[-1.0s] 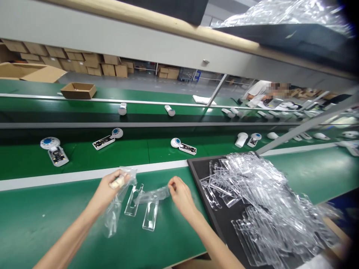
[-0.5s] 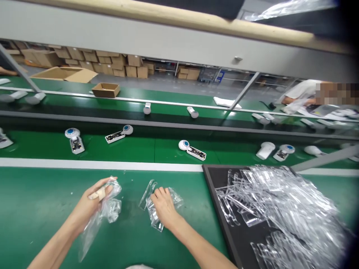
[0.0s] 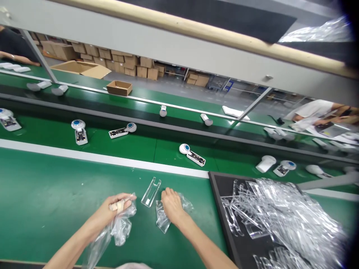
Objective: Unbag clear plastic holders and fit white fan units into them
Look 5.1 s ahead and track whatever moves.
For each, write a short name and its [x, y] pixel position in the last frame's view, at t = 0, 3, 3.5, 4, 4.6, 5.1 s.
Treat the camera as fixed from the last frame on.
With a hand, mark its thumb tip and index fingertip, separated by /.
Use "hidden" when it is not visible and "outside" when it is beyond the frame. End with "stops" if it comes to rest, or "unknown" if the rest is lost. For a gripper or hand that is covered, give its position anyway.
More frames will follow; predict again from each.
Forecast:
white fan unit: [122, 131] [82, 126] [95, 137] [110, 144] [94, 157] [79, 126]
clear plastic holder: hidden hidden [107, 144] [118, 155] [109, 165] [82, 134]
left hand: [132, 199]/[136, 199] [91, 123]/[92, 117] [94, 121]/[99, 121] [108, 134]/[113, 131] [106, 155]/[108, 154] [92, 125]/[81, 124]

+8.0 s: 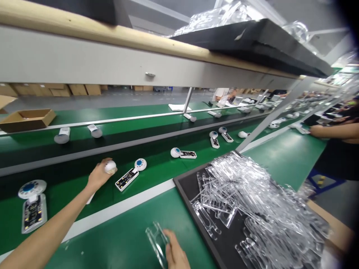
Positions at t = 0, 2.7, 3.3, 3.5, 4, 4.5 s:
white fan unit: [105, 176] outside stops
white fan unit: [131, 174] hidden [25, 224] outside outside outside
clear plastic holder: hidden [144, 247] outside outside outside outside

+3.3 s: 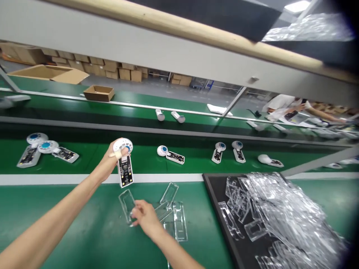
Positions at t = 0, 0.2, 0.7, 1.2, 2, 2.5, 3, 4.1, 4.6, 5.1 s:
white fan unit: [125, 161] [96, 166] [80, 177] [105, 176] [107, 180] [94, 161] [84, 148] [84, 148] hidden hidden
white fan unit: [171, 155] [171, 155] [171, 155] [171, 155] [171, 155] [171, 155] [133, 147] [146, 169] [114, 142] [87, 145]
white fan unit: [218, 152] [218, 152] [218, 152] [218, 152] [218, 152] [218, 152] [218, 152] [218, 152] [218, 152] [149, 157]
clear plastic holder: [128, 207] [117, 204] [110, 197] [108, 188] [123, 187] [102, 167] [87, 153] [87, 153] hidden hidden
clear plastic holder: [169, 195] [169, 195] [169, 195] [169, 195] [169, 195] [168, 193] [169, 180] [155, 179] hidden hidden
clear plastic holder: [163, 214] [163, 214] [163, 214] [163, 214] [163, 214] [163, 214] [163, 214] [163, 214] [157, 217] [167, 189]
left hand: [128, 149]/[124, 140] [96, 147]/[102, 146] [79, 156]/[90, 156] [109, 164]/[111, 160] [120, 175]/[121, 170] unknown
right hand: [137, 216]/[135, 207] [127, 225]/[115, 206] [117, 206]/[119, 186] [116, 191]/[122, 173] [145, 178]/[134, 183] [173, 201]/[163, 186] [177, 180]/[171, 170] [170, 168]/[158, 176] [152, 223]/[150, 210] [166, 193]/[169, 180]

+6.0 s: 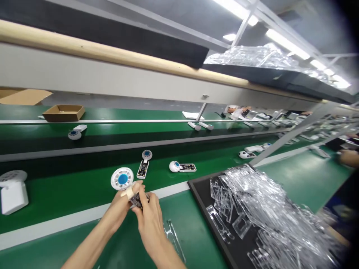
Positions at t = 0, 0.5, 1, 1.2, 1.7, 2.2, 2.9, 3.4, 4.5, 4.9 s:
white fan unit: [128, 185] [124, 195] [65, 178] [65, 178] [65, 178] [65, 178] [65, 178] hidden hidden hidden
white fan unit: [144, 164] [144, 164] [144, 164] [144, 165] [144, 168] [131, 191] [128, 194] [102, 174] [102, 174] hidden
white fan unit: [182, 167] [182, 167] [182, 167] [182, 167] [182, 167] [182, 167] [182, 167] [132, 177] [183, 184] [168, 197]
clear plastic holder: [175, 241] [175, 241] [170, 231] [164, 221] [142, 185] [137, 200] [139, 205] [106, 178] [106, 178] hidden
clear plastic holder: outside outside outside outside outside outside outside hidden [179, 194] [177, 210]
left hand: [136, 180]/[140, 180] [132, 189]/[131, 186] [118, 156]/[110, 154] unknown
right hand: [139, 206]/[140, 184] [152, 193]/[144, 203] [177, 245]/[170, 233] unknown

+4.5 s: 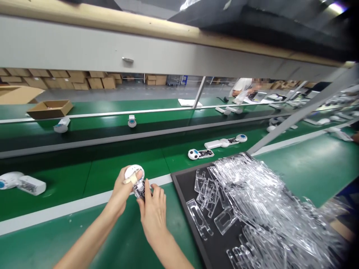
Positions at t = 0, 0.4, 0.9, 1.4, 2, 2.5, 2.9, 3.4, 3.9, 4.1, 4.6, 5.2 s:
white fan unit: [136, 181] [118, 196] [119, 206] [134, 162] [134, 162] [134, 162] [134, 162] hidden hidden hidden hidden hidden
soccer-ball pattern fan unit: [200, 154] [200, 154] [200, 154] [200, 154] [207, 150] [197, 164] [177, 173] [175, 181] [136, 143] [120, 154] stops
white fan unit: [217, 143] [217, 143] [217, 143] [217, 143] [217, 143] [217, 143] [217, 143] [217, 143] [217, 143] [176, 152] [197, 157] [185, 166]
clear plastic holder: [140, 191] [129, 210] [136, 216] [134, 168] [134, 168] [134, 168] [134, 168] hidden hidden hidden hidden hidden
clear plastic holder: hidden hidden hidden [206, 185] [206, 175] [178, 174] [174, 183] [176, 186] hidden hidden hidden hidden
clear plastic holder: hidden hidden hidden hidden hidden [205, 182] [205, 182] [205, 182] [202, 179] [203, 177] [184, 170] [175, 182]
left hand: [141, 170]/[136, 168] [136, 191]/[141, 189] [137, 198]/[139, 193] unknown
right hand: [142, 199]/[144, 180] [140, 214]/[140, 192] [162, 202]/[150, 213] [213, 206]/[202, 193] [212, 179]/[204, 168] [178, 181]/[181, 165] [180, 195]/[178, 175] [192, 173]/[181, 183] [198, 182]/[202, 174] [201, 187]/[198, 177] [182, 172]/[184, 161] [178, 190]/[179, 171]

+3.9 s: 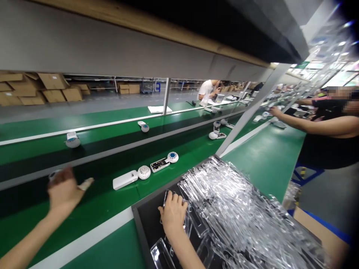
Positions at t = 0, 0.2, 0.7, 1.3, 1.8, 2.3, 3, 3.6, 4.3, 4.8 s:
soccer-ball pattern fan unit: [58, 181] [11, 212] [11, 212] [11, 212] [11, 212] hidden hidden hidden hidden hidden
white fan unit: [131, 177] [125, 179] [86, 231] [59, 259] [92, 262] [61, 181] outside outside hidden hidden
white fan unit: [164, 162] [164, 162] [164, 162] [164, 162] [164, 162] [164, 162] [101, 200] [82, 231] [114, 232] [84, 187]
clear plastic holder: [168, 203] [169, 200] [130, 209] [113, 237] [128, 238] [71, 245] outside hidden hidden hidden
clear plastic holder: hidden hidden hidden hidden hidden hidden [158, 210] [118, 215] [137, 231] hidden
clear plastic holder: hidden hidden hidden hidden hidden hidden hidden hidden [182, 236] [180, 220]
left hand: [96, 176]/[82, 166] [143, 181]/[142, 168] [106, 178]/[116, 176] [109, 212]/[118, 199] [130, 230]/[124, 221] [98, 175]/[82, 165] [130, 184]/[125, 176] [107, 192]/[110, 181] [136, 220]/[132, 208] unknown
right hand: [166, 206]/[170, 194] [169, 213]/[166, 199] [130, 212]/[136, 191] [117, 251]/[120, 215] [148, 207]/[136, 226] [193, 213]/[192, 213] [159, 214]/[163, 200] [123, 229]/[129, 201] [158, 205]/[144, 223] [192, 228]/[176, 220]

